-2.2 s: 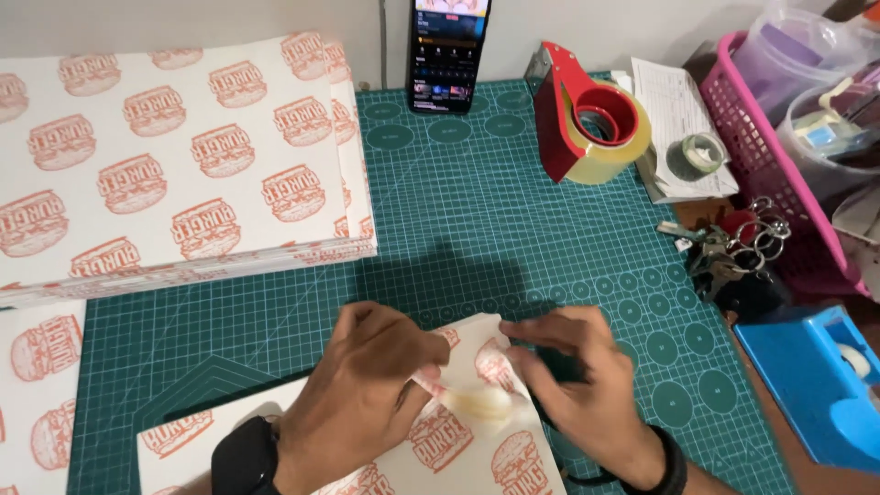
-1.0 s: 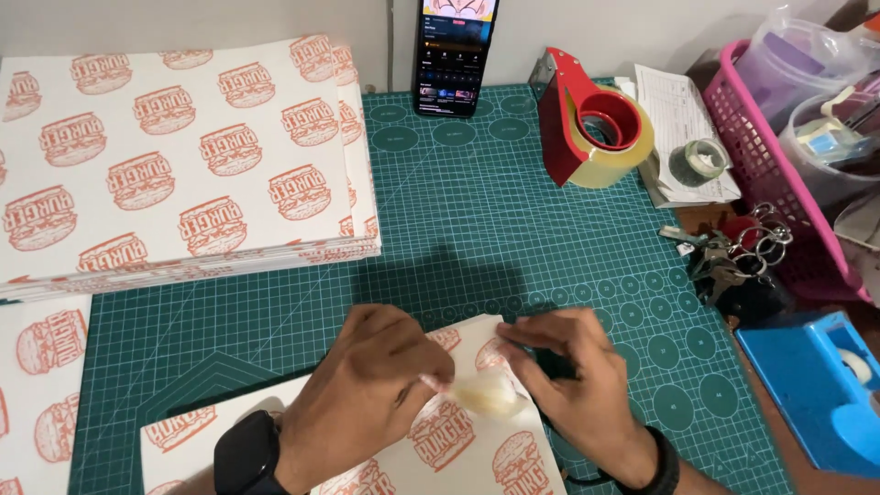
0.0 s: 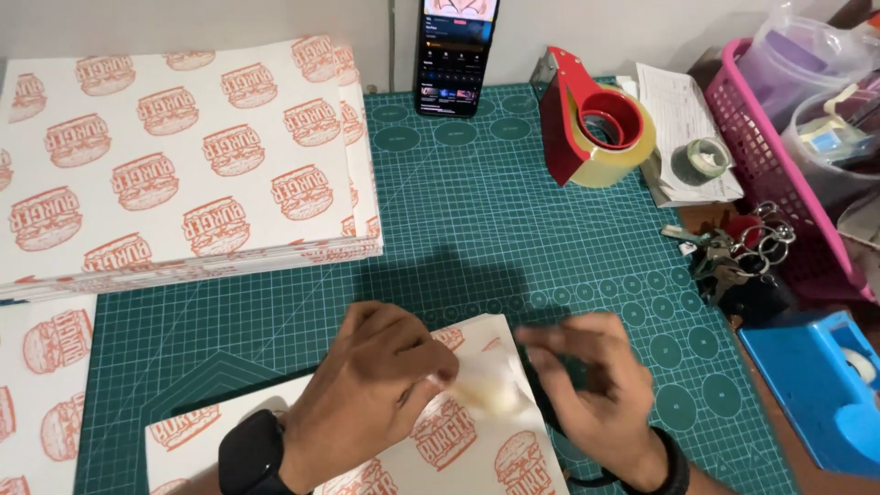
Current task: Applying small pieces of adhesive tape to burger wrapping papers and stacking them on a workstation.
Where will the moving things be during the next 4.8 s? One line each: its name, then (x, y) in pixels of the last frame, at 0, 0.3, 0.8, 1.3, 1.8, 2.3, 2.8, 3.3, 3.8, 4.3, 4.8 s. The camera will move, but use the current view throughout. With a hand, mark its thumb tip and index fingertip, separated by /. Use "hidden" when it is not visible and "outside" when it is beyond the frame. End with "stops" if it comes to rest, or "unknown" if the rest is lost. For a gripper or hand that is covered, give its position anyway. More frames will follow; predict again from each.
left hand: (437, 367)/(437, 384) (418, 370)/(446, 387) (429, 368)/(445, 388) (440, 370)/(449, 368) (442, 366)/(443, 369) (438, 367)/(443, 374) (419, 365)/(439, 385) (428, 371)/(448, 385) (434, 363)/(436, 378) (437, 367)/(441, 376) (422, 370)/(442, 386)
right hand: (533, 359)/(549, 344) (504, 360)/(527, 335) (505, 358)/(525, 332) (508, 357)/(528, 328) (521, 358)/(537, 341) (529, 366)/(548, 352) (520, 372)/(545, 352) (509, 376)/(528, 355) (503, 361)/(523, 334) (526, 364)/(543, 351) (520, 374)/(532, 357)

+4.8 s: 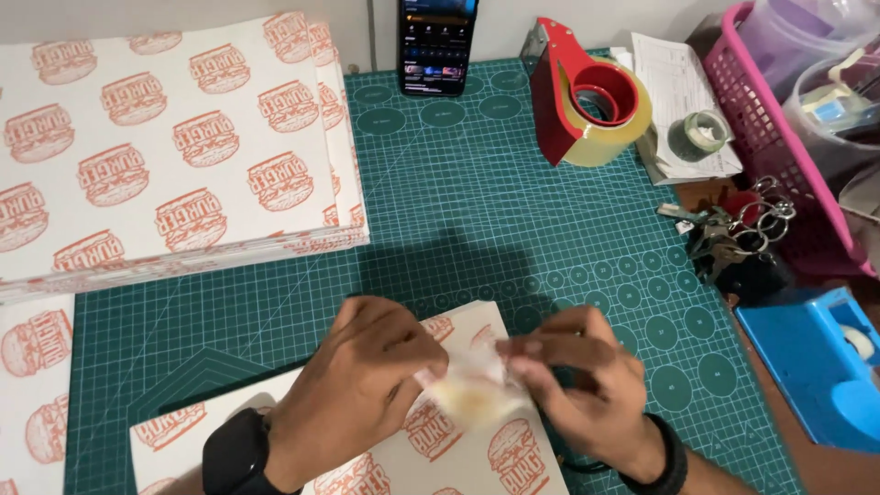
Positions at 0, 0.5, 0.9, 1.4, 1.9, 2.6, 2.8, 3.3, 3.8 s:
sheaf of red burger-print wrapping papers: (389, 440) (390, 439) (392, 442) (391, 444) (374, 445) (341, 490) outside (415, 419) (333, 456)
left hand: (412, 362)/(431, 378) (412, 361)/(433, 380) (403, 363)/(434, 377) (406, 357)/(433, 380) (419, 362)/(440, 364) (433, 416)/(451, 403) (436, 422)/(464, 404) outside outside
right hand: (511, 363)/(524, 346) (513, 361)/(530, 344) (496, 350)/(508, 331) (495, 346)/(511, 319) (492, 447)/(512, 371) (514, 425)/(491, 377) (509, 407)/(483, 382) (537, 355)/(529, 326) (526, 282)/(519, 255)

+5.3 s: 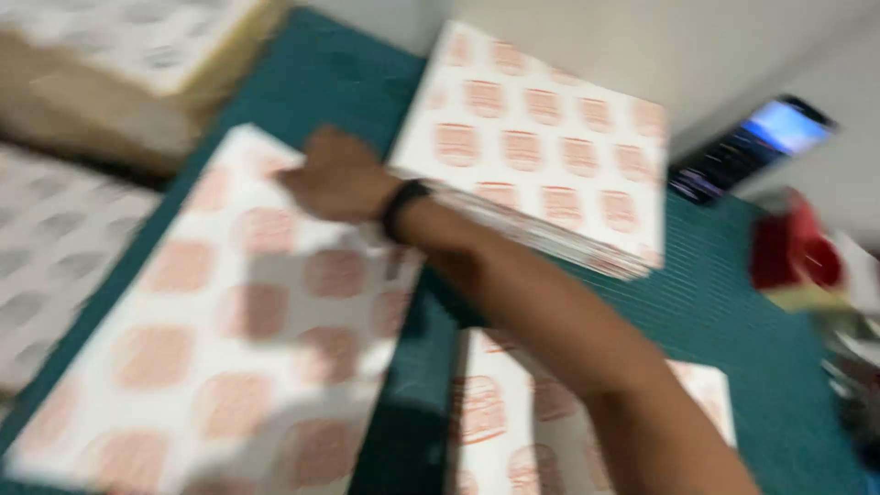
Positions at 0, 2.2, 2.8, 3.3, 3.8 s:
sheaf of red burger-print wrapping papers: (234, 337) (187, 253) (250, 275) (266, 264) (394, 82)
left hand: (185, 474)/(196, 438) outside outside (68, 367)/(44, 356) unknown
right hand: (273, 174)/(319, 185) (423, 208)/(416, 157) (430, 218)/(430, 175) (438, 223)/(444, 221) outside/(812, 24)

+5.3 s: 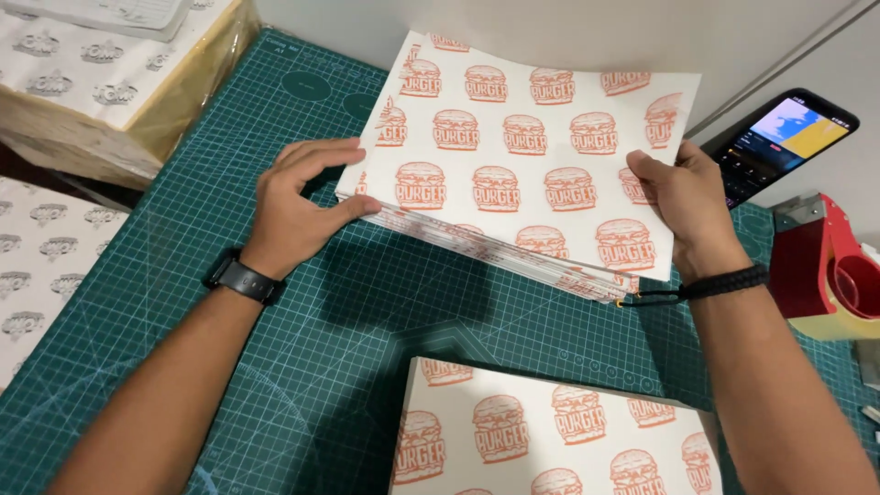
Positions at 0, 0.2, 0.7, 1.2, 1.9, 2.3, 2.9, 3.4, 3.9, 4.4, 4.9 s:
sheaf of red burger-print wrapping papers: (520, 151) (519, 152) (517, 153) (508, 149) (505, 146) (494, 146) (495, 146) (497, 148) stops
left hand: (378, 205)/(361, 157) (377, 205)/(362, 159) (376, 207)/(360, 163) (381, 201)/(368, 168) (372, 188)/(371, 172) (356, 193)/(359, 174) (353, 195)/(358, 172) (350, 197)/(354, 175) (342, 201)/(330, 137) (360, 190)/(344, 122) (358, 181)/(355, 152)
right hand: (631, 158)/(635, 142) (631, 160)/(636, 145) (647, 149)/(637, 152) (576, 268)/(588, 249) (563, 266)/(574, 262) (563, 261)/(575, 259) (557, 263)/(568, 257) (614, 289)/(617, 269) (750, 345)/(755, 332) (733, 349)/(741, 333) (733, 346)/(739, 329)

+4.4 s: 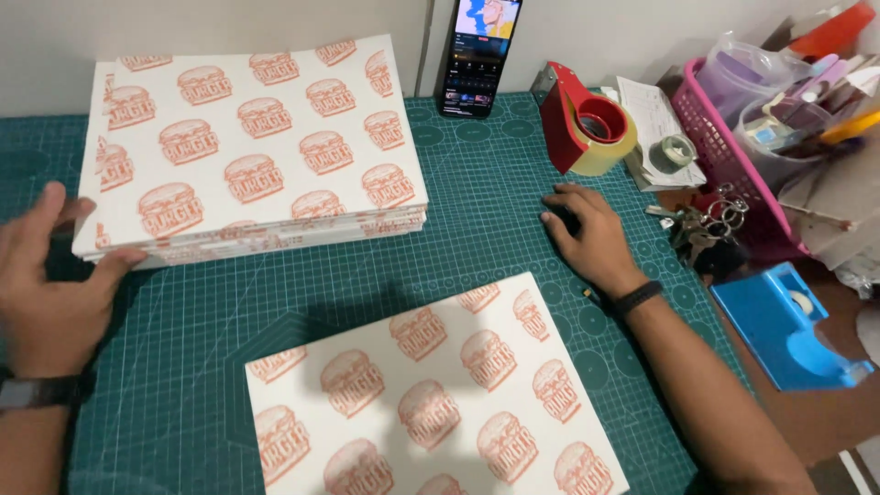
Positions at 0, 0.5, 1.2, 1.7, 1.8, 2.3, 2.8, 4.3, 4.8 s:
thick stack of red burger-print wrapping papers: (429, 410) (429, 410) (429, 410) (429, 410) (429, 410) (432, 392) (430, 387) (452, 355) (445, 365)
left hand: (132, 242)/(50, 184) (128, 235)/(100, 209) (119, 241)/(74, 208) (409, 303)/(400, 276) (476, 313)/(472, 267) (494, 309)/(488, 271) (486, 301)/(482, 309) (512, 318)/(494, 314) (481, 300)/(489, 316)
right hand: (545, 216)/(546, 200) (544, 214)/(544, 198) (547, 215)/(546, 200) (558, 255)/(563, 232) (542, 282)/(549, 252) (531, 308)/(540, 286) (530, 318)/(550, 281) (549, 307)/(574, 280) (553, 304)/(571, 281)

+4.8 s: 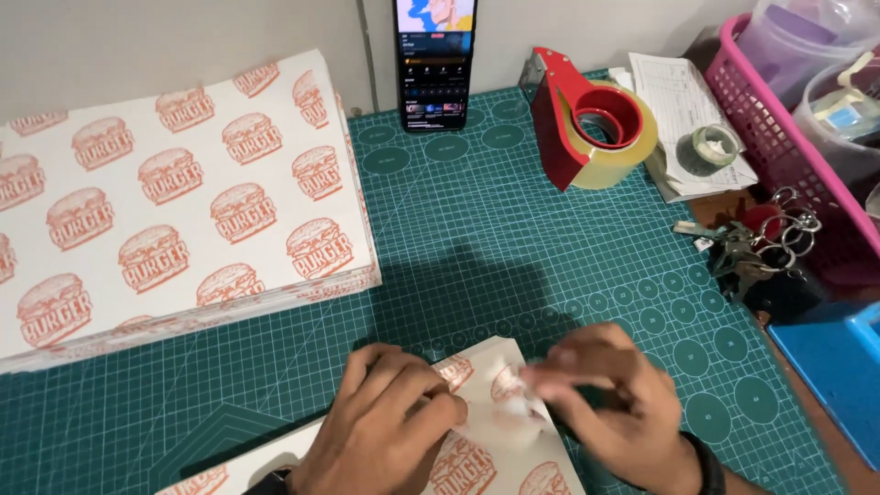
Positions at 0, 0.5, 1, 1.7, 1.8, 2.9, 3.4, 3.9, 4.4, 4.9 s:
thick stack of red burger-print wrapping papers: (413, 461) (405, 466) (405, 476) stops
right hand: (537, 394)/(558, 368) (531, 379)/(554, 348) (516, 381)/(529, 359) (519, 404)/(539, 376) (520, 405)/(539, 378) (514, 385)/(535, 349) (537, 372)/(548, 361) (538, 390)/(569, 375) (537, 383)/(557, 361) (542, 391)/(560, 370)

